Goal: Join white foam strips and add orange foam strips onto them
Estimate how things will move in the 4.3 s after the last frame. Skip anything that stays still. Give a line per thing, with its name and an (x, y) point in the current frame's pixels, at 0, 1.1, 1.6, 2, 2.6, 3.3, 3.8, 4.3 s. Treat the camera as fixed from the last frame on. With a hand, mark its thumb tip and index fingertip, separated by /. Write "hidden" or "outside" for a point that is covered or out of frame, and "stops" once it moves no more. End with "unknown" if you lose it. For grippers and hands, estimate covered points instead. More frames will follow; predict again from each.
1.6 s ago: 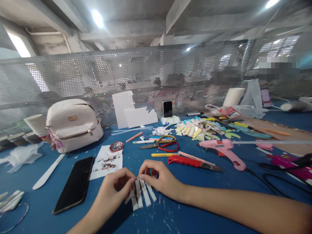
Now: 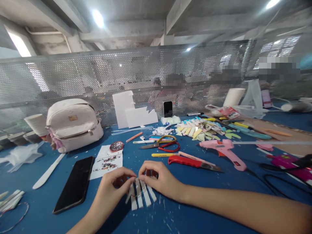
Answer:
right hand: (139, 177)/(140, 181) (138, 180)/(139, 180) (138, 179)/(138, 179) (138, 179)/(139, 180) (138, 180)/(139, 181) (138, 179)/(140, 182) (138, 180)/(139, 182) (137, 183)/(139, 183)

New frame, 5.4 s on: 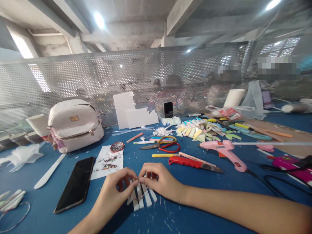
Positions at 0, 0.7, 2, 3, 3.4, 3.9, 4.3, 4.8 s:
right hand: (139, 179)/(140, 184) (139, 184)/(144, 185) (137, 183)/(138, 184) (141, 180)/(141, 175) (140, 182)/(140, 176) (140, 178)/(139, 176) (140, 180)/(138, 177) (141, 182)/(138, 180)

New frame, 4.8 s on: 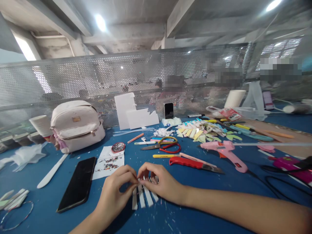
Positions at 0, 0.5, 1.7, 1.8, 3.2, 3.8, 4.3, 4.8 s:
left hand: (136, 180)/(136, 187) (138, 180)/(137, 184) (133, 172)/(130, 182) (132, 172)/(131, 182) (138, 179)/(137, 184) (138, 179)/(137, 184) (138, 181)/(137, 187) (136, 177)/(134, 183)

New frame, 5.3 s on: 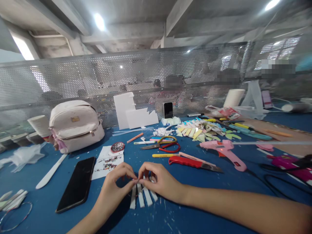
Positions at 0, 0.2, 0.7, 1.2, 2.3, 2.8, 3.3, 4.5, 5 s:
white foam strip fishbone ornament: (141, 194) (141, 194) (141, 193) (140, 193) (141, 193) (141, 193) (141, 193) (144, 184) (131, 186)
left hand: (137, 178)/(135, 182) (137, 177)/(136, 181) (135, 176)/(136, 179) (134, 175)/(135, 178) (134, 176)/(137, 180) (135, 177)/(137, 181) (136, 176)/(137, 180) (126, 168)/(131, 161) (112, 167)/(120, 145)
right hand: (141, 182)/(141, 182) (141, 180)/(141, 180) (142, 177)/(141, 177) (142, 176)/(142, 176) (142, 177)/(142, 177) (141, 178)/(142, 178) (141, 178)/(142, 178) (143, 170)/(138, 169) (145, 196)/(128, 187)

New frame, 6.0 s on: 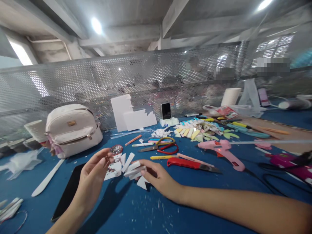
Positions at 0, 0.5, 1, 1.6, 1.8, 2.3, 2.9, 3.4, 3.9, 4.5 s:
white foam strip fishbone ornament: (133, 170) (127, 183) (125, 202) (122, 183) (133, 185) (132, 201) (137, 182) (136, 171) (138, 188) (144, 186)
left hand: (106, 156)/(108, 150) (108, 158)/(109, 152) (108, 161)/(108, 159) (111, 149)/(114, 143) (103, 139)/(117, 130) (91, 136)/(117, 127) (106, 142)/(105, 141) (105, 140)/(103, 140) (104, 141)/(110, 130) (110, 156)/(110, 147)
right hand: (139, 172)/(132, 165) (142, 177)/(131, 175) (144, 193)/(132, 191) (138, 168)/(128, 157) (142, 165)/(126, 157) (147, 158)/(120, 186) (143, 188)/(134, 164) (143, 190)/(135, 160) (145, 188)/(131, 177) (149, 188)/(141, 190)

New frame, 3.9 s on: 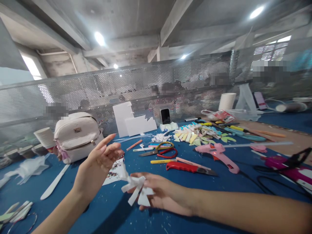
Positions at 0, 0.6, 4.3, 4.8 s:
left hand: (108, 146)/(113, 136) (113, 159)/(113, 152) unknown
right hand: (143, 186)/(131, 178) (148, 188)/(140, 191) unknown

